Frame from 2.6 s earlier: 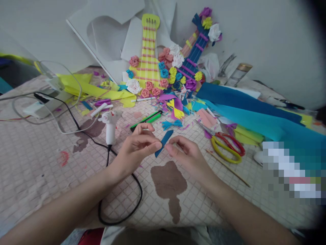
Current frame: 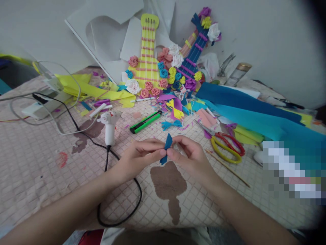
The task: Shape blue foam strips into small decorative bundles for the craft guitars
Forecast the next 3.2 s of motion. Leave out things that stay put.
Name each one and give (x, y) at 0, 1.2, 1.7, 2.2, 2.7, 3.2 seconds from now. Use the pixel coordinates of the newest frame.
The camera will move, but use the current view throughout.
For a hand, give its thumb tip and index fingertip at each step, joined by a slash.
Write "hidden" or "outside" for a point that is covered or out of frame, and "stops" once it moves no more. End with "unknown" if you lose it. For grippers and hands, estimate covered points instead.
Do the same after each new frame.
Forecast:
left hand: (167, 153)/(173, 158) (166, 155)/(174, 153) (169, 157)/(167, 153) (166, 149)/(163, 152) (167, 148)/(164, 153) (168, 152)/(166, 156)
right hand: (167, 151)/(168, 148) (166, 150)/(167, 146) (168, 151)/(168, 151) (166, 159)/(167, 152) (170, 150)/(168, 150) (168, 153)/(166, 153)

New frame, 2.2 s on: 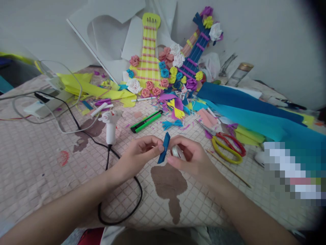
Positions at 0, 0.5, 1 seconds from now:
right hand: (167, 158)/(168, 151) (171, 149)/(169, 149) (169, 152)/(167, 153)

